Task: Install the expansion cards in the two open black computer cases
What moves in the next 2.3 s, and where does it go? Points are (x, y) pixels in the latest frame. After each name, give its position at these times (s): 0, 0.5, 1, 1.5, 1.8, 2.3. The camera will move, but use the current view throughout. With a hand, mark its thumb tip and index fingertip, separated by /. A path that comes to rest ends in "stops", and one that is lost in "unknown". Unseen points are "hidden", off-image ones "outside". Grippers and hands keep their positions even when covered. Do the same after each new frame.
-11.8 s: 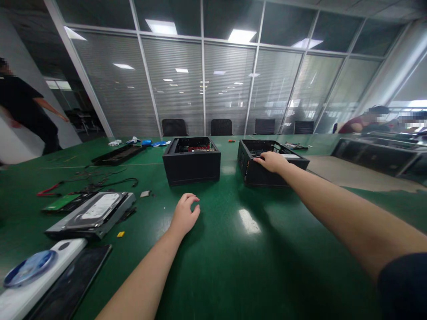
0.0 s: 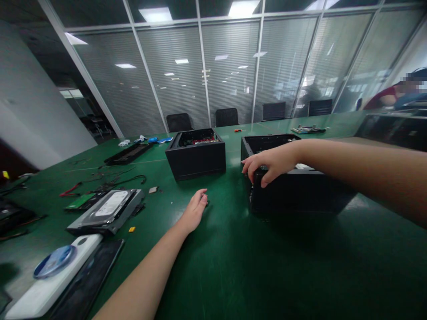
black computer case with teal fan: (294, 175) (294, 160) (298, 156) (313, 155) stops
left hand: (205, 196)/(207, 191) (204, 196)/(207, 190) (207, 197)/(208, 190) (215, 207)/(212, 197) (211, 181)/(207, 172) (199, 150)/(187, 150)
right hand: (263, 187)/(253, 184) (278, 165)/(270, 164) (291, 160)/(281, 160) (271, 198)/(269, 197) (269, 199)/(267, 199) (268, 199)/(266, 200)

